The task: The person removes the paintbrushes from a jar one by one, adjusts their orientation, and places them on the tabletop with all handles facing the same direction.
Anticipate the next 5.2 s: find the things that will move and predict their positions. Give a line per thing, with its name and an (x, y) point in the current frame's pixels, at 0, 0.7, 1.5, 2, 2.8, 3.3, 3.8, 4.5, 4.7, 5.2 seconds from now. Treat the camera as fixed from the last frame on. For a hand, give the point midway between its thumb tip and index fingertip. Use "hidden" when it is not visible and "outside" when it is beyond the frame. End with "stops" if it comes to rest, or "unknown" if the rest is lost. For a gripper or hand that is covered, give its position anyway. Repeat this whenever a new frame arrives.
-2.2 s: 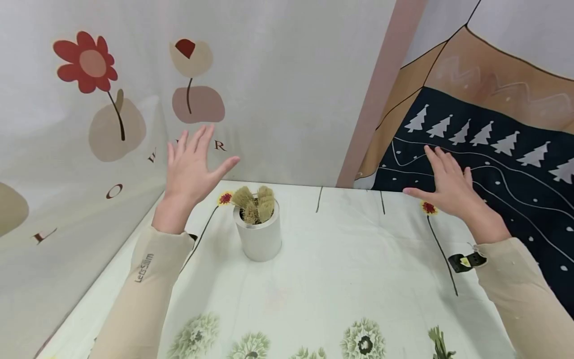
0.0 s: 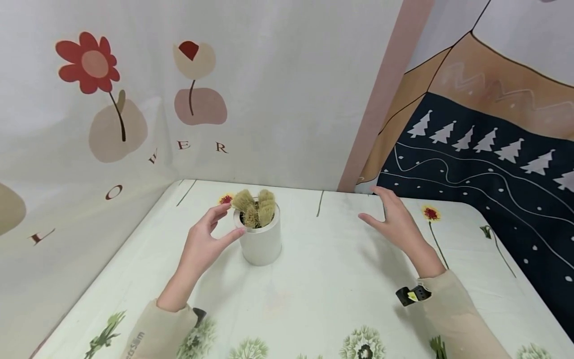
narrow orange-handled paintbrush: hidden hidden hidden hidden (259, 214) (263, 211) (269, 198) (293, 166) (301, 164) (313, 168)
right hand: (359, 202) (329, 205) (286, 211) (267, 212) (252, 218) (257, 206) (266, 181) (295, 141) (303, 140) (314, 144)

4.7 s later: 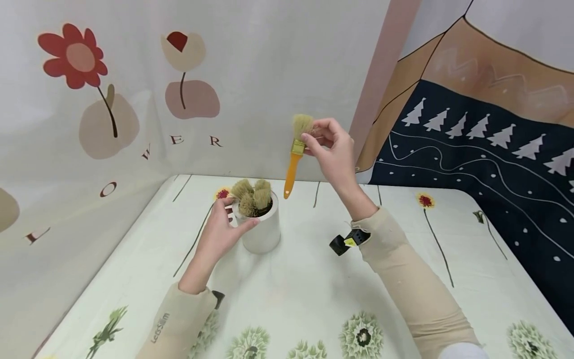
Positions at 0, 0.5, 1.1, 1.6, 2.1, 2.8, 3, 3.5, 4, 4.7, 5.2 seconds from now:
narrow orange-handled paintbrush: (296, 157) (306, 159) (305, 165) (293, 169) (293, 176) (303, 190) (305, 196) (304, 204) (306, 208) stops
right hand: (297, 132) (309, 136) (314, 146) (314, 158) (315, 166) (317, 179) (316, 185) (311, 194) (312, 195) (317, 192) (316, 193)

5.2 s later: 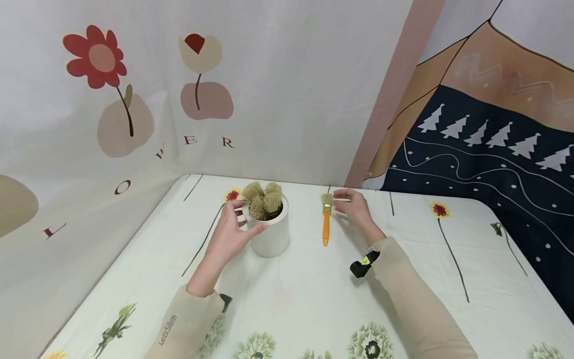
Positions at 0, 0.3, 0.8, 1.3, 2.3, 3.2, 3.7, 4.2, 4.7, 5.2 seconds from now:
right hand: (327, 197) (324, 198) (318, 199) (311, 198) (289, 199) (273, 199) (265, 203) (261, 211) (262, 207) (267, 195)

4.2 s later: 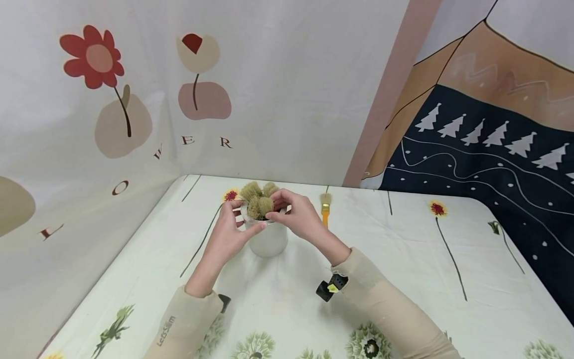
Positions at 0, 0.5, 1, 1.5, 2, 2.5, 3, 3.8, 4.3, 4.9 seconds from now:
medium orange-handled paintbrush: (265, 206) (268, 205) (271, 201) (275, 198) (279, 192) (284, 183) (293, 176) (315, 173) (324, 177) (338, 185)
right hand: (260, 210) (261, 206) (265, 195) (269, 184) (277, 172) (284, 162) (296, 155) (318, 154) (327, 156) (337, 162)

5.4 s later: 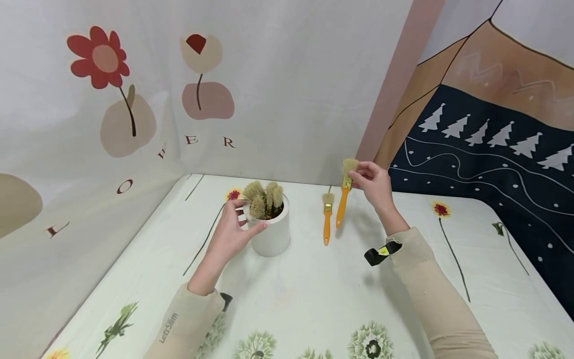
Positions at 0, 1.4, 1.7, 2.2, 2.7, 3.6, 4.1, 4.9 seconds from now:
medium orange-handled paintbrush: (345, 192) (346, 204) (346, 206) (345, 211) (344, 215) (344, 226) stops
right hand: (344, 168) (346, 183) (347, 186) (344, 193) (344, 197) (349, 194) (347, 192) (334, 188)

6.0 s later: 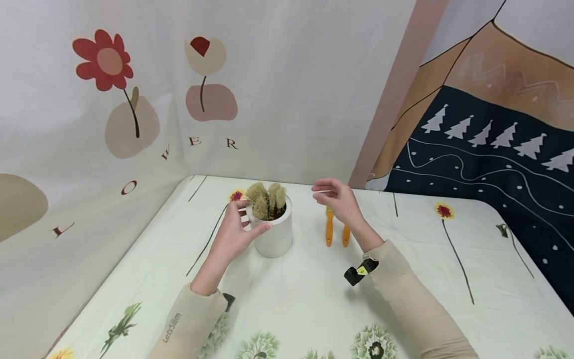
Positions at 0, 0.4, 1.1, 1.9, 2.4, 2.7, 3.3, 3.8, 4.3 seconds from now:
wide orange-handled paintbrush: (261, 208) (261, 208) (261, 208) (263, 211) (264, 207) (265, 204) (271, 196) (289, 180) (320, 175)
right hand: (307, 189) (296, 190) (272, 196) (255, 208) (259, 198) (261, 190) (276, 173) (299, 151) (332, 141)

